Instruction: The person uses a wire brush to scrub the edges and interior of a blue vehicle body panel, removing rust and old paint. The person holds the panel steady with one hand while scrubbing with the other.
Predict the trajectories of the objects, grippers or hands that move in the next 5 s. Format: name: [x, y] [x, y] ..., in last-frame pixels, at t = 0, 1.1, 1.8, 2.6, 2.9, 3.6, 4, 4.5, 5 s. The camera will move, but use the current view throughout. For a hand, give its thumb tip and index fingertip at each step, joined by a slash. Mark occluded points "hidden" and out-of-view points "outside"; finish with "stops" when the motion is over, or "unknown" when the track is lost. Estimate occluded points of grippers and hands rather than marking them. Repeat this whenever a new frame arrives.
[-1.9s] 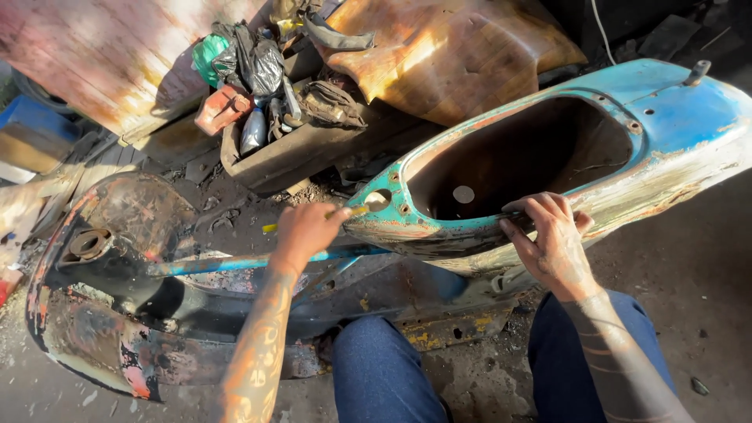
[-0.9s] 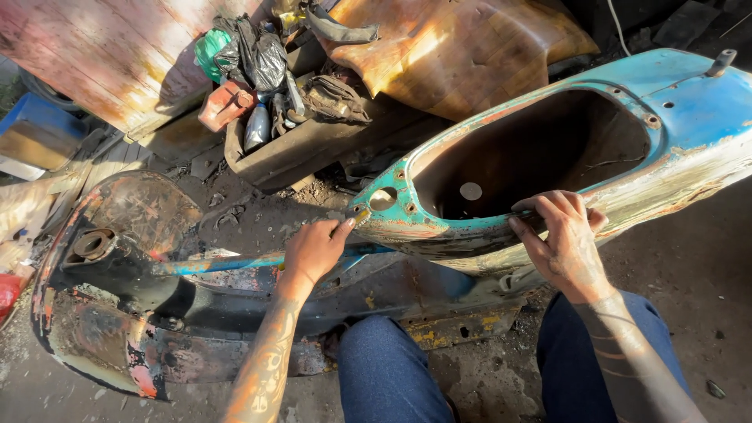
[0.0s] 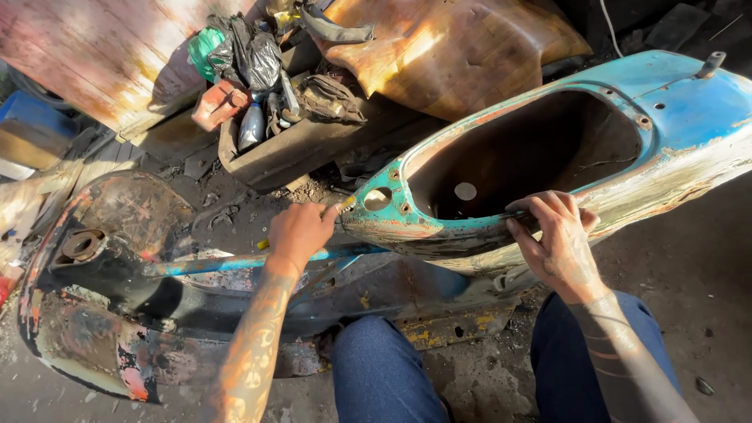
yellow-handled wire brush: [333, 210] [340, 215] [333, 234] [348, 224] [360, 229] [392, 226] [379, 222] [394, 220] [398, 216]
left hand: [337, 208]/[323, 227] [349, 215]/[332, 216] [340, 232]/[326, 247] [350, 226]/[343, 255] [366, 231]/[355, 257] [392, 225]/[378, 256] [381, 223]/[364, 251] [395, 221]/[379, 249] [396, 214]/[379, 242]

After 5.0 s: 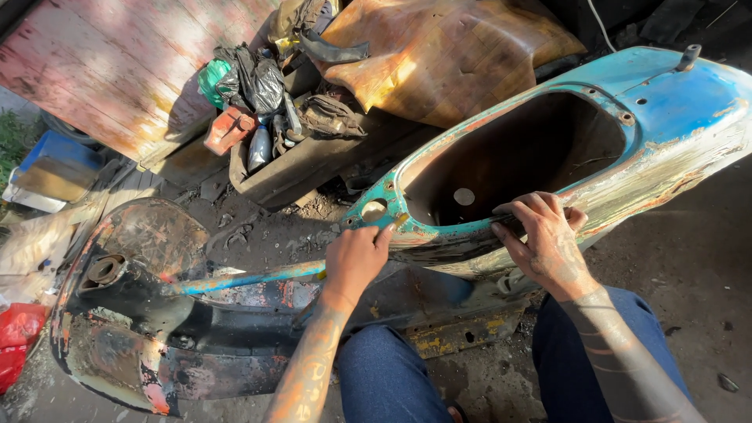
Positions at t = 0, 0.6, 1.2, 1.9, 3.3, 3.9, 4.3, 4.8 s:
yellow-handled wire brush: [392, 227] [392, 238] [385, 244] [363, 237] [388, 237] [374, 236] [301, 232] [355, 263]
left hand: [390, 225]/[376, 253] [395, 240]/[379, 267] [381, 242]/[372, 274] [364, 239]/[356, 267] [396, 239]/[378, 269] [376, 238]/[363, 273] [298, 241]/[307, 262] [360, 277]/[354, 273]

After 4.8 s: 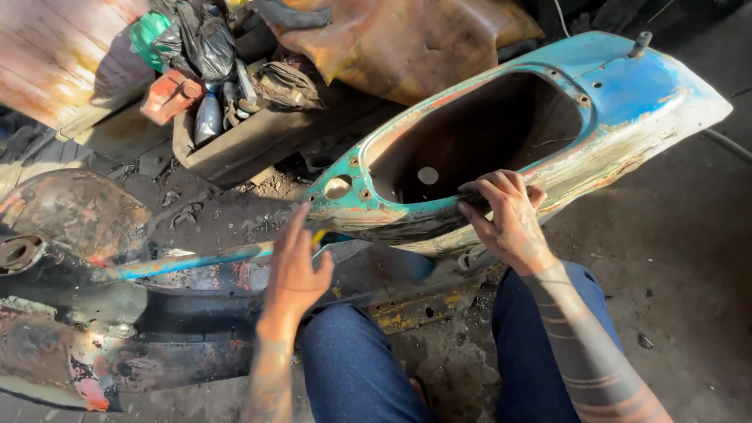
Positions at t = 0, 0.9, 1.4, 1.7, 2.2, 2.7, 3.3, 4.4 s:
yellow-handled wire brush: [317, 239] [357, 239] [319, 217] [332, 210] [335, 214] [346, 224] [357, 219] [349, 214]
left hand: [323, 253]/[316, 249] [361, 257]/[354, 249] [318, 235]/[313, 247] [337, 235]/[323, 194] [333, 236]/[335, 202] [333, 250]/[343, 212] [349, 251]/[351, 211] [344, 249]/[347, 204]

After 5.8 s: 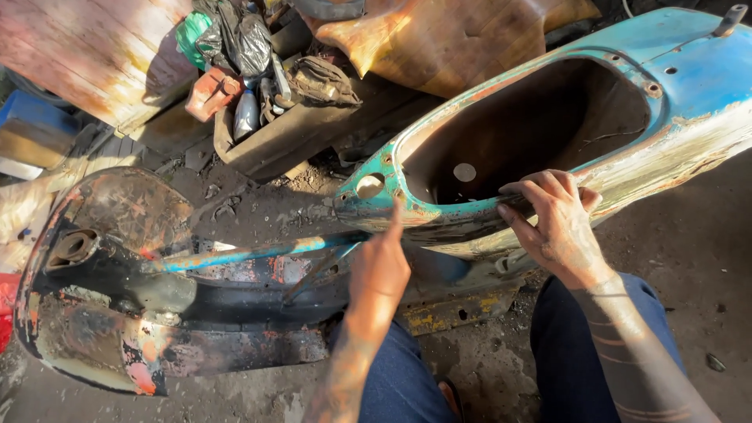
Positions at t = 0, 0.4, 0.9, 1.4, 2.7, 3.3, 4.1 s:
yellow-handled wire brush: [398, 209] [421, 218] [433, 212] [435, 203] [422, 218] [413, 209] [418, 213]
left hand: [393, 246]/[397, 197] [413, 256]/[418, 209] [422, 257]/[430, 210] [424, 248]/[430, 197] [409, 258]/[418, 208] [399, 242]/[409, 199] [405, 251]/[417, 205]

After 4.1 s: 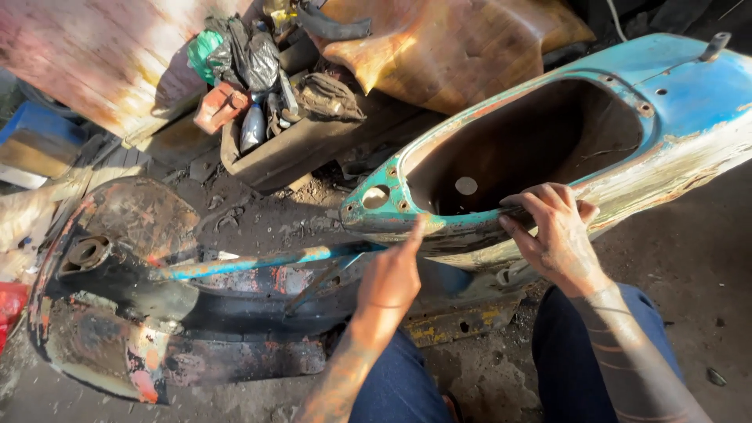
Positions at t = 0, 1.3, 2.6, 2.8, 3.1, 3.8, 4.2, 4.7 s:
left hand: [410, 260]/[423, 215] [420, 256]/[424, 213] [421, 253]/[421, 208] [423, 278]/[422, 232] [422, 263]/[423, 217] [422, 276]/[419, 227] [417, 267]/[420, 222] [423, 264]/[424, 217]

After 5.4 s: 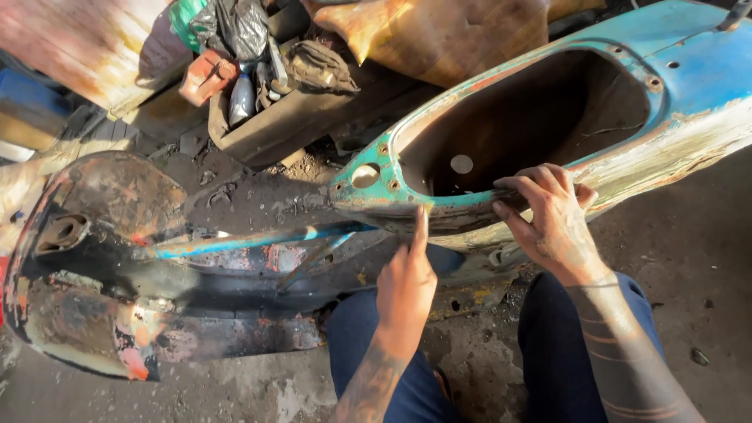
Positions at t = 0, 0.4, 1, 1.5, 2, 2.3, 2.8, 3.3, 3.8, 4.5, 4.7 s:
yellow-handled wire brush: [424, 213] [406, 208] [344, 202] [354, 204] [368, 209] [370, 207] [340, 196] [350, 209] [360, 209] [373, 194] [396, 204]
left hand: [420, 259]/[421, 209] [398, 253]/[399, 205] [340, 239]/[338, 197] [348, 243]/[348, 196] [362, 242]/[365, 203] [362, 237]/[367, 199] [336, 219]/[336, 191] [347, 229]/[348, 201] [355, 231]/[357, 198] [368, 226]/[379, 190] [386, 233]/[399, 199]

